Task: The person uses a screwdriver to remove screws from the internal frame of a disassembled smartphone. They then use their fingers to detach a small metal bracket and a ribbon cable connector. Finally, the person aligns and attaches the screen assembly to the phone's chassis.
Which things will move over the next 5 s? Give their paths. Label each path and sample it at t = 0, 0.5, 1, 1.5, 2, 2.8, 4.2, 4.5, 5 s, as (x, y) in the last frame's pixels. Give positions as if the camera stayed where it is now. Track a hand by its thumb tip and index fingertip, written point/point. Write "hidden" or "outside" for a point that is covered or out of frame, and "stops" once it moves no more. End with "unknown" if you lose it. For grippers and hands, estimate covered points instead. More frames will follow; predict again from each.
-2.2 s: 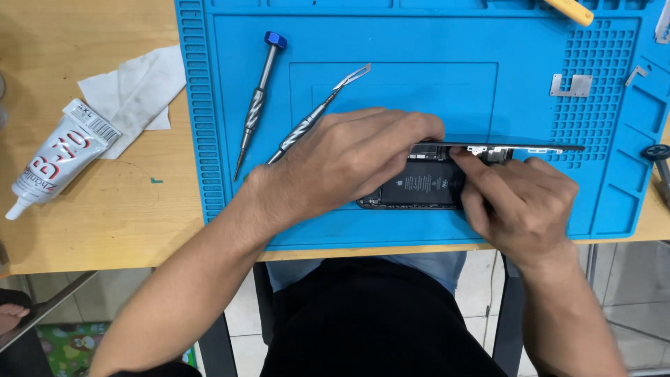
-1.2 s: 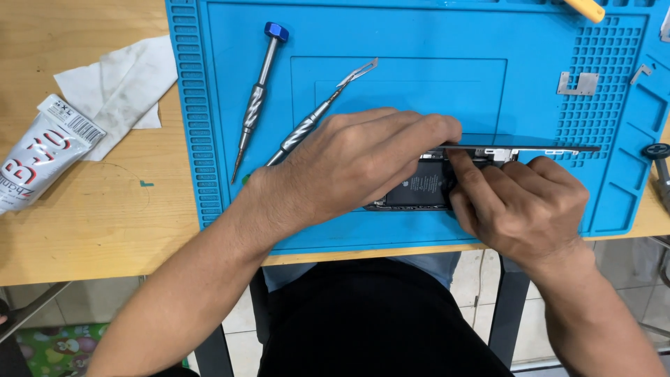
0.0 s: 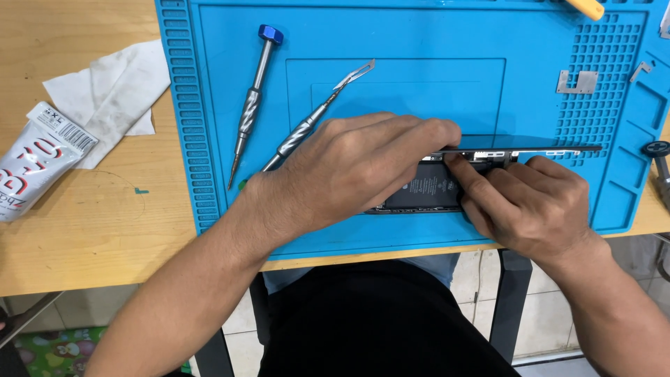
right hand: (470, 181)/(452, 157) (459, 184)/(449, 158) (490, 182)/(475, 169) (487, 176)/(467, 161) (472, 180)/(465, 162) (468, 182)/(463, 161) (482, 173)/(467, 162) (474, 181)/(467, 161) (475, 177)/(469, 162)

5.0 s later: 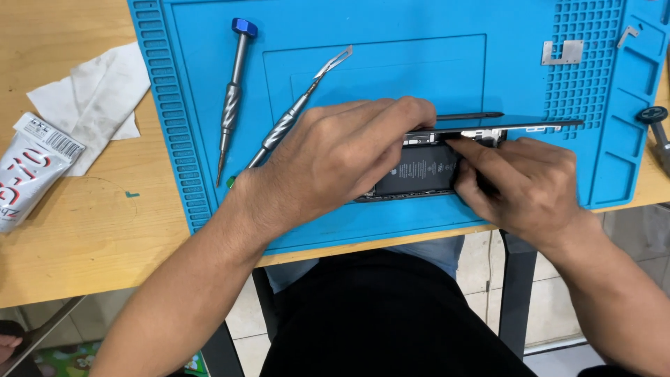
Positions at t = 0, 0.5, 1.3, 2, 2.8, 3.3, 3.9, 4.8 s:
black smartphone screen assembly: (468, 125) (471, 123) (473, 122) (472, 124) (472, 127) (474, 122) (446, 107) (446, 119)
left hand: (391, 122)/(424, 121) (392, 121)/(425, 119) (394, 119)/(426, 120) (393, 123)/(425, 120) (392, 126)/(425, 121) (402, 125)/(426, 119) (426, 140)/(434, 84) (467, 186)/(449, 143)
right hand: (465, 157)/(457, 143) (462, 161)/(453, 142) (467, 160)/(456, 144) (466, 159)/(456, 143) (461, 162)/(452, 143) (474, 160)/(460, 144) (509, 111)/(508, 99) (515, 119)/(503, 105)

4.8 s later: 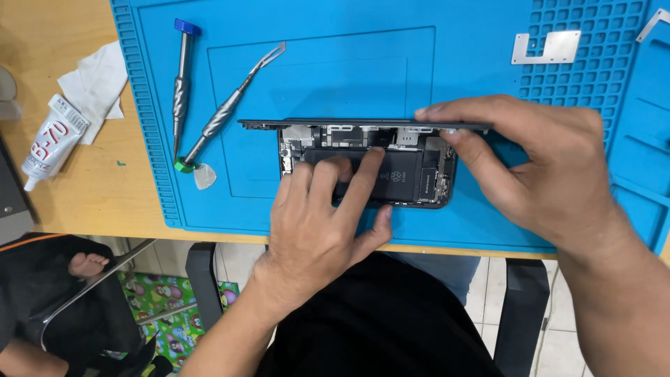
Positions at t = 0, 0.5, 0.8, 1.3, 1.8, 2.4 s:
right hand: (446, 131)/(433, 114) (455, 136)/(435, 118) (457, 134)/(435, 119) (456, 138)/(435, 120) (458, 142)/(434, 121) (448, 134)/(435, 119)

